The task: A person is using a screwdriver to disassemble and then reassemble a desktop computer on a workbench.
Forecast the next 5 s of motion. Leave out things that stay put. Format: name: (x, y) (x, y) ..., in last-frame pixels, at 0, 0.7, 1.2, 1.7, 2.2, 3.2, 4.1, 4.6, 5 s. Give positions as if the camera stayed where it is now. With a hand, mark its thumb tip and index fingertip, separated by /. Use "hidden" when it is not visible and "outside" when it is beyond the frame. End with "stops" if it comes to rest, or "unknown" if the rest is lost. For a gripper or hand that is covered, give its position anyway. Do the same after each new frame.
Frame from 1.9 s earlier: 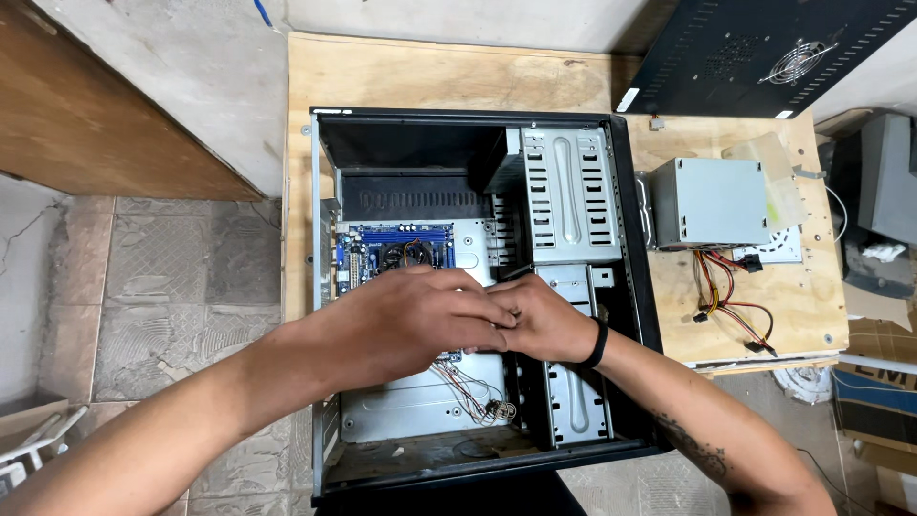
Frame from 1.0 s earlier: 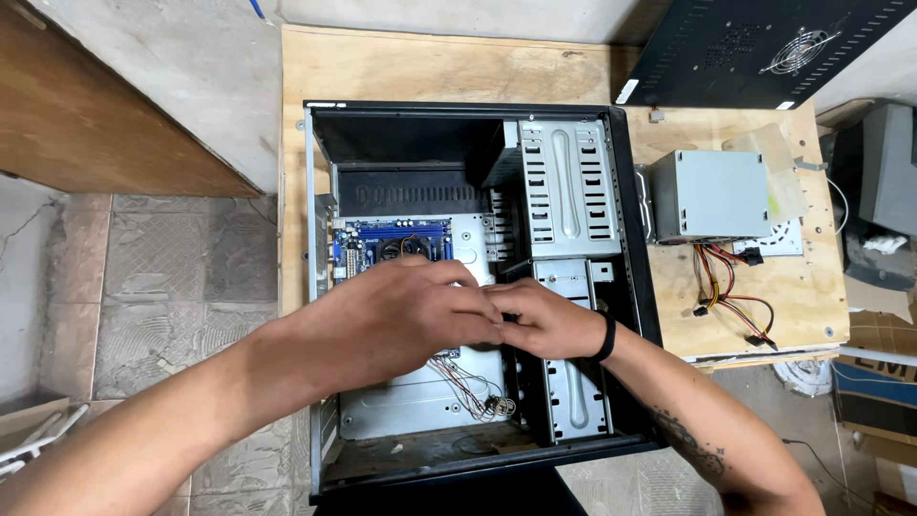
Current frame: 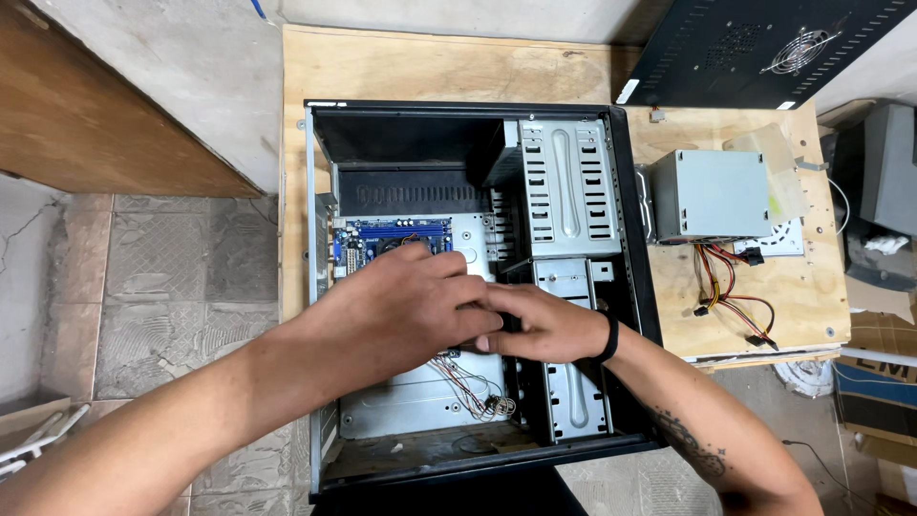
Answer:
red-handled screwdriver: hidden hidden hidden (532, 282) (499, 301) (597, 271) (761, 324) (779, 276) (776, 197)
beige cable: hidden hidden hidden (454, 299) (450, 295) (429, 296) hidden hidden hidden
left hand: (462, 321)/(458, 326) (468, 343)/(464, 342) (512, 335)/(480, 302) (437, 294)/(428, 281) (423, 299)/(419, 287) (441, 317)/(441, 303) (685, 307)/(659, 310) (729, 258)/(709, 263) (716, 213)/(695, 213)
right hand: (484, 341)/(463, 324) (487, 336)/(464, 337) (470, 333)/(480, 321) (517, 292)/(520, 266) (482, 314)/(485, 299) (589, 270)/(611, 251) (711, 309)/(717, 295) (750, 263)/(746, 253) (735, 199)/(727, 194)

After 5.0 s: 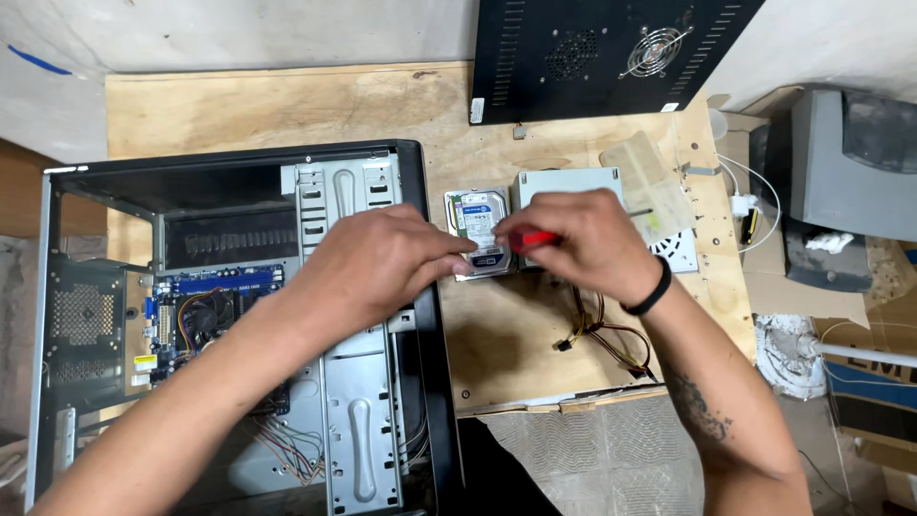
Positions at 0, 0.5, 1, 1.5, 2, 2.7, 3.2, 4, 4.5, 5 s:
red-handled screwdriver: (552, 235) (516, 162) (512, 167) (500, 106) (334, 135) (176, 224) (388, 271) (367, 299) (317, 304) (317, 304)
left hand: (465, 263)/(462, 259) (316, 321)/(319, 285) (322, 326)/(322, 285) (285, 327)/(286, 290) (108, 340)/(124, 310) (22, 349)/(43, 319) (108, 319)/(128, 294) (131, 274)/(142, 272) (140, 277)/(148, 276) (140, 280)/(154, 278)
right hand: (510, 239)/(499, 235) (486, 202)/(473, 194) (485, 203)/(472, 196) (499, 120)/(473, 92) (345, 143)/(333, 54) (178, 211)/(204, 151) (384, 222)/(391, 184) (378, 264)/(378, 215) (291, 396)/(302, 394) (290, 388)/(298, 385)

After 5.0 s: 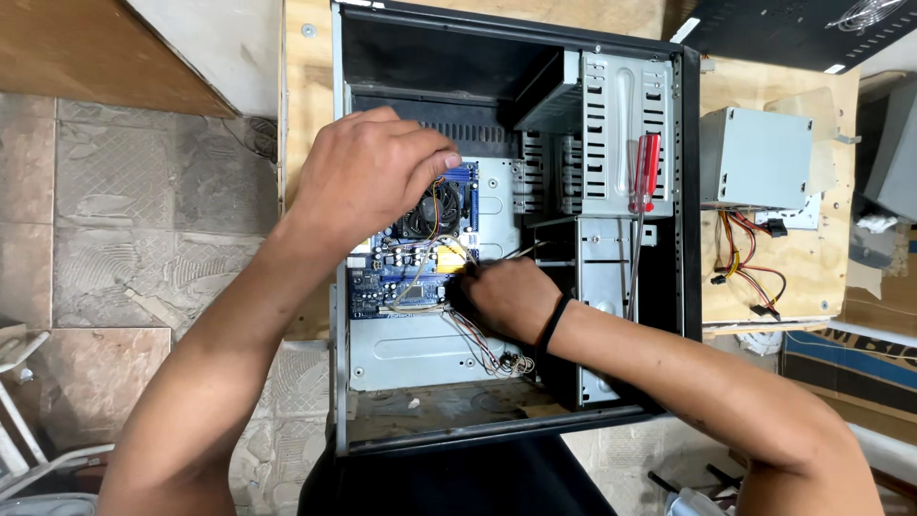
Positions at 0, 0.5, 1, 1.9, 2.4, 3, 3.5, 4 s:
beige cable: (461, 251) (461, 251) (525, 286) (494, 221) (471, 177) (477, 178) stops
left hand: (452, 156)/(442, 156) (453, 158)/(446, 151) (452, 165)/(445, 153) (480, 255)/(465, 248) (463, 184)/(470, 170) stops
right hand: (483, 292)/(483, 292) (476, 299)/(474, 294) (573, 258)/(568, 255) (524, 180)/(523, 171) (490, 303)/(489, 307) (473, 301)/(478, 308) (513, 287)/(520, 297) (465, 306)/(458, 298)

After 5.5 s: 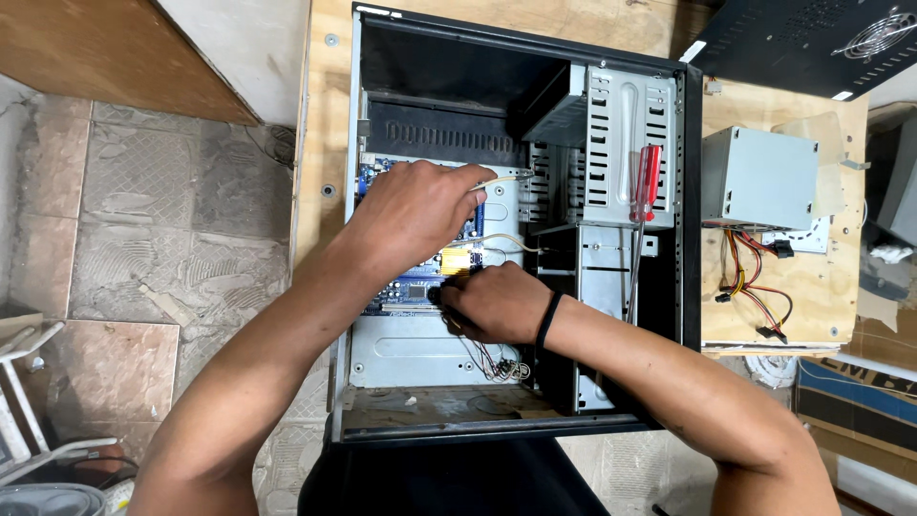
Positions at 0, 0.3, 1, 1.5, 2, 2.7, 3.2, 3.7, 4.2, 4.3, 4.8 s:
beige cable: (487, 183) (487, 182) (488, 182) (489, 181) (473, 138) (547, 326) (534, 311) (520, 295) stops
left hand: (476, 189)/(482, 177) (478, 188)/(483, 177) (478, 188)/(484, 175) (479, 190)/(485, 177) (471, 159)/(482, 146) (535, 318)/(528, 321) (558, 339)/(535, 345) (515, 281)/(499, 275) (398, 134)/(405, 123) (356, 127)/(355, 108) (354, 263)/(361, 227)
right hand: (462, 323)/(453, 300) (461, 309)/(459, 300) (447, 317)/(454, 298) (477, 316)/(487, 322) (576, 195)/(559, 189) (612, 211)/(603, 191) (602, 214)/(591, 196) (608, 200)/(585, 191) (556, 216)/(537, 208) (548, 216)/(531, 211) (545, 224)/(530, 213)

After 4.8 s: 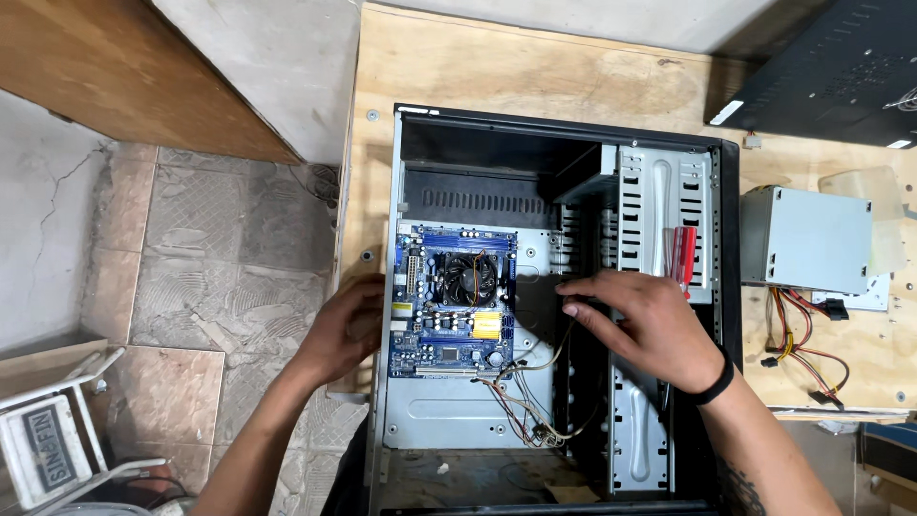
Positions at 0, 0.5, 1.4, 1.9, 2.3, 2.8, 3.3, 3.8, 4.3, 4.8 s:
right hand: (573, 305)/(558, 293) (570, 305)/(557, 291) (570, 303)/(558, 287) (568, 289)/(557, 283) (526, 223)/(528, 219) (507, 227)/(515, 225) (514, 225)/(517, 226) (521, 277)/(515, 252) (512, 284)/(522, 250) (528, 308)/(532, 274)

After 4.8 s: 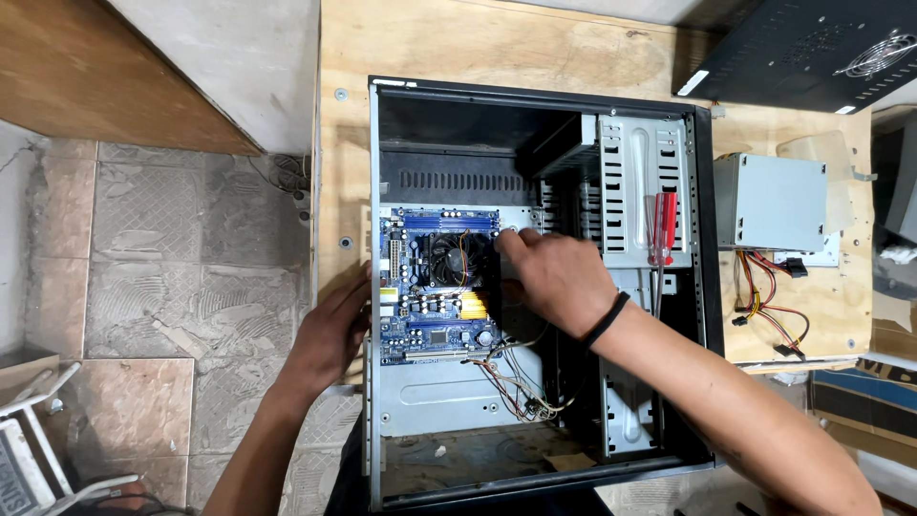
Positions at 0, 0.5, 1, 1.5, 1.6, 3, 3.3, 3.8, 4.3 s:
left hand: (371, 319)/(379, 276) (370, 308)/(375, 268) (400, 267)/(400, 281) (395, 249)/(395, 243) (398, 243)/(405, 244) (417, 284)/(436, 220) (434, 294)/(438, 223) (431, 284)/(435, 223) (430, 286)/(433, 224)
right hand: (511, 285)/(512, 250) (477, 297)/(450, 213) (490, 284)/(494, 253) (481, 269)/(484, 244) (481, 267)/(483, 243) (481, 255)/(479, 245) (481, 274)/(475, 253) (492, 261)/(482, 241) (487, 260)/(480, 246)

